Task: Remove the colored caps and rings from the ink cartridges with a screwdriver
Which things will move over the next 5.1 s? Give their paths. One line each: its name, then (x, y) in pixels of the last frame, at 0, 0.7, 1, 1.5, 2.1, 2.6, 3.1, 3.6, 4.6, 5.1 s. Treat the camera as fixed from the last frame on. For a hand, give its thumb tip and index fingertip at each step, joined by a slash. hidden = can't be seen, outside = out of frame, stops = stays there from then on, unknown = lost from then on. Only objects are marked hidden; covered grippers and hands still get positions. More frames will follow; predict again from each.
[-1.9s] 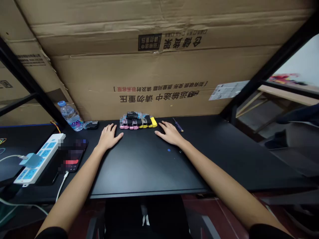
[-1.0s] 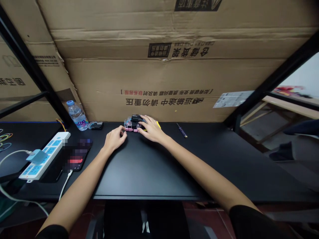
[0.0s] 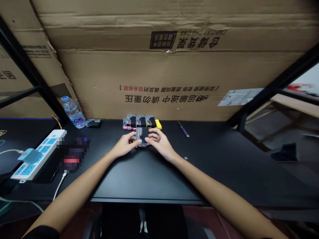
clear ink cartridge with red valve: (140, 136) (139, 136) (140, 138) (139, 133) (135, 146) (134, 143) (133, 143) (136, 136) (141, 141) (135, 141)
purple screwdriver: (183, 129) (183, 129) (183, 129) (183, 129) (183, 129) (183, 125) (178, 126) (158, 134) (155, 137) (153, 130)
black cartridge cap: (146, 135) (147, 136) (144, 136) (144, 134) (143, 139) (144, 137) (143, 137) (141, 135) (146, 153) (146, 145)
left hand: (143, 141)/(142, 137) (137, 140)/(139, 134) (135, 137)/(137, 132) (140, 140)/(138, 126) (140, 140)/(141, 134) (139, 138)/(139, 134) (138, 138)/(138, 134) (139, 140)/(135, 136) (143, 147)/(141, 142) (143, 148)/(140, 137)
right hand: (145, 138)/(148, 132) (149, 137)/(144, 133) (145, 139)/(142, 133) (146, 137)/(144, 130) (146, 137)/(145, 133) (178, 125)/(180, 119) (177, 127)/(174, 124) (146, 139)/(145, 134) (148, 138)/(145, 134) (151, 133)/(150, 133)

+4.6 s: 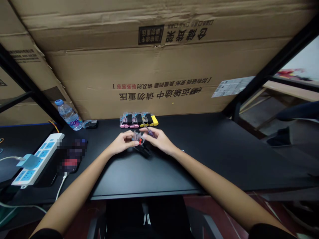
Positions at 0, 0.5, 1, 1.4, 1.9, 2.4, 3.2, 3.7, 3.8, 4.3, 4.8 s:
clear ink cartridge with red valve: (138, 138) (132, 138) (132, 139) (133, 140) (133, 139) (133, 140) (132, 140) (130, 139) (130, 139) (131, 139) (125, 134)
purple screwdriver: (150, 133) (148, 126) (152, 126) (151, 131) (150, 130) (151, 131) (157, 126) (150, 132) (150, 132) (148, 134) (153, 132)
black cartridge cap: (144, 149) (143, 141) (143, 143) (143, 143) (143, 141) (143, 140) (142, 143) (140, 140) (140, 140) (140, 140) (137, 134)
left hand: (140, 143)/(138, 139) (140, 145)/(137, 134) (141, 147)/(139, 140) (142, 148)/(140, 140) (141, 148)/(140, 140) (141, 147)/(140, 140) (140, 147)/(139, 141) (140, 145)/(139, 138) (140, 145)/(139, 138) (140, 146)/(138, 138) (136, 138)/(132, 132)
right hand: (144, 134)/(141, 131) (147, 129)/(146, 129) (148, 127)/(148, 126) (147, 128)/(148, 132) (145, 129)/(146, 132) (144, 129)/(147, 133) (152, 124)/(152, 128) (144, 131)/(144, 137) (144, 131)/(144, 137) (141, 133)/(142, 138) (146, 131)/(146, 137)

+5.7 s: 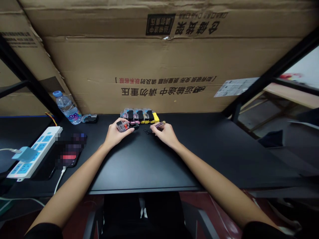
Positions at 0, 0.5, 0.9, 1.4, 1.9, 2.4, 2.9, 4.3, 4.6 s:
clear ink cartridge with red valve: (123, 125) (128, 130) (133, 131) (136, 128) (136, 128) (137, 128) (138, 128) (110, 122) (111, 123)
purple screwdriver: (158, 125) (160, 124) (156, 133) (151, 134) (150, 134) (153, 134) (154, 134) (174, 118) (155, 133)
black cartridge cap: (134, 127) (138, 133) (144, 135) (142, 133) (142, 132) (143, 132) (145, 131) (172, 119) (170, 122)
left hand: (133, 129)/(129, 124) (137, 138)/(132, 130) (138, 138)/(136, 128) (138, 133)/(138, 129) (138, 132)/(138, 129) (138, 133)/(139, 129) (139, 133)/(140, 128) (112, 121)/(110, 119) (115, 125)/(115, 123)
right hand: (151, 126)/(152, 131) (154, 124)/(153, 127) (149, 131)/(143, 131) (143, 136)/(143, 135) (143, 135)/(142, 135) (145, 132)/(144, 129) (146, 131)/(144, 132) (171, 116)/(169, 118) (150, 132)/(146, 131)

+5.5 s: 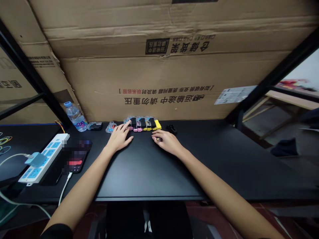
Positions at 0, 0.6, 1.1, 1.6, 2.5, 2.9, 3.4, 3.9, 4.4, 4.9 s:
clear ink cartridge with red valve: (129, 121) (142, 136) (136, 141) (135, 140) (134, 141) (134, 141) (135, 141) (135, 142) stops
black cartridge cap: (134, 122) (146, 136) (144, 143) (145, 145) (145, 145) (144, 145) (144, 146) (145, 146) (147, 150) (147, 150)
left hand: (132, 136)/(132, 130) (138, 141)/(141, 142) (136, 141)/(135, 132) (143, 149)/(141, 140) (142, 150)/(141, 143) (143, 150)/(142, 143) (143, 151)/(142, 143) (144, 152)/(143, 144) (145, 154)/(145, 146) (145, 154)/(145, 146)
right hand: (154, 138)/(151, 139) (146, 142)/(143, 130) (147, 145)/(148, 143) (159, 128)/(151, 139) (148, 140)/(146, 140) (147, 141)/(145, 141) (147, 142)/(143, 141) (146, 143)/(144, 144) (149, 146)/(146, 145) (148, 144)/(146, 145)

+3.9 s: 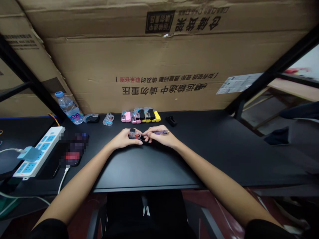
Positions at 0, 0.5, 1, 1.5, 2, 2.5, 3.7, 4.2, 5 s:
clear ink cartridge with red valve: (134, 134) (136, 135) (136, 135) (136, 135) (132, 134) (127, 127) (130, 129) (135, 135) (133, 136)
purple screwdriver: (158, 133) (159, 133) (159, 131) (162, 129) (166, 125) (153, 133) (167, 121) (151, 138) (160, 133)
black cartridge cap: (144, 138) (147, 142) (146, 142) (146, 142) (143, 139) (135, 127) (138, 129) (142, 136) (143, 135)
small dark ring: hidden hidden hidden hidden hidden (139, 133) (155, 128) hidden hidden
left hand: (142, 144)/(142, 136) (144, 146)/(144, 138) (144, 146)/(144, 138) (144, 145)/(144, 136) (141, 141)/(141, 135) (134, 131)/(131, 126) (135, 134)/(135, 128) (138, 140)/(142, 133) (140, 140)/(141, 133)
right hand: (145, 135)/(142, 136) (148, 138)/(144, 137) (147, 136)/(145, 137) (151, 127)/(149, 131) (153, 124)/(153, 125) (146, 134)/(142, 134) (164, 117)/(158, 121) (144, 138)/(143, 137) (161, 122)/(151, 131)

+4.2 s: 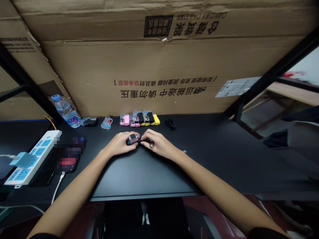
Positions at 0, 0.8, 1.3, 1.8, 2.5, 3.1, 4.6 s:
clear ink cartridge with red valve: (133, 139) (132, 140) (132, 140) (132, 140) (134, 142) (133, 138) (133, 131)
purple screwdriver: (150, 143) (159, 138) (156, 138) (157, 137) (154, 141) (156, 135) (158, 137)
left hand: (136, 144)/(140, 137) (139, 145)/(140, 137) (140, 147)/(140, 138) (140, 147)/(141, 138) (140, 145)/(140, 136) (138, 143)/(137, 134) (140, 137)/(136, 129)
right hand: (142, 143)/(142, 142) (160, 126)/(150, 135) (146, 136)/(145, 142) (146, 135)/(145, 142) (143, 139)/(144, 147) (147, 129)/(144, 136) (146, 134)/(143, 133)

